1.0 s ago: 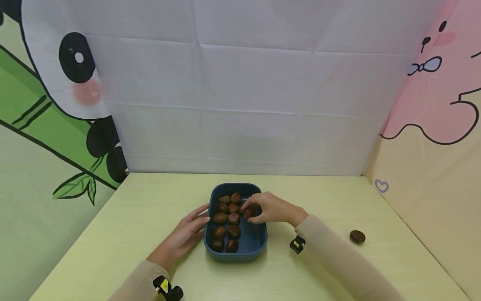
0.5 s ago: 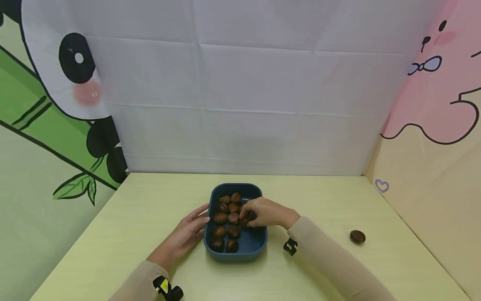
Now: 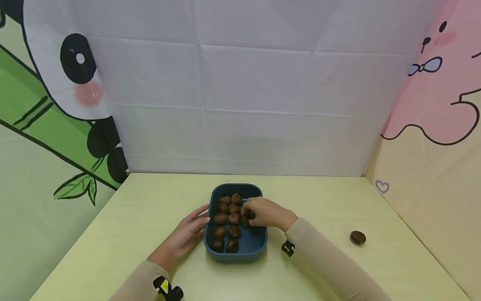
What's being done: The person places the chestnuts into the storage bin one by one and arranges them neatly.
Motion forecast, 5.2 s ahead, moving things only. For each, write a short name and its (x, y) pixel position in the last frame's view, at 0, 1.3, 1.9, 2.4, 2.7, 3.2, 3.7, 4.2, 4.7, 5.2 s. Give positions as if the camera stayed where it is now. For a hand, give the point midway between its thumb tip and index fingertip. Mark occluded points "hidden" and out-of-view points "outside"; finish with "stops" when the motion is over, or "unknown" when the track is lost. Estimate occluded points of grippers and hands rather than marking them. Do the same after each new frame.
dark brown chestnut: (358, 237) (358, 237) (358, 237) (358, 237) (354, 233) (336, 221) (298, 208) (263, 211) (249, 226) (247, 232)
right hand: (240, 218) (283, 212) (337, 230) (345, 236) (341, 233) (324, 221) (288, 210) (253, 213) (239, 228) (240, 232)

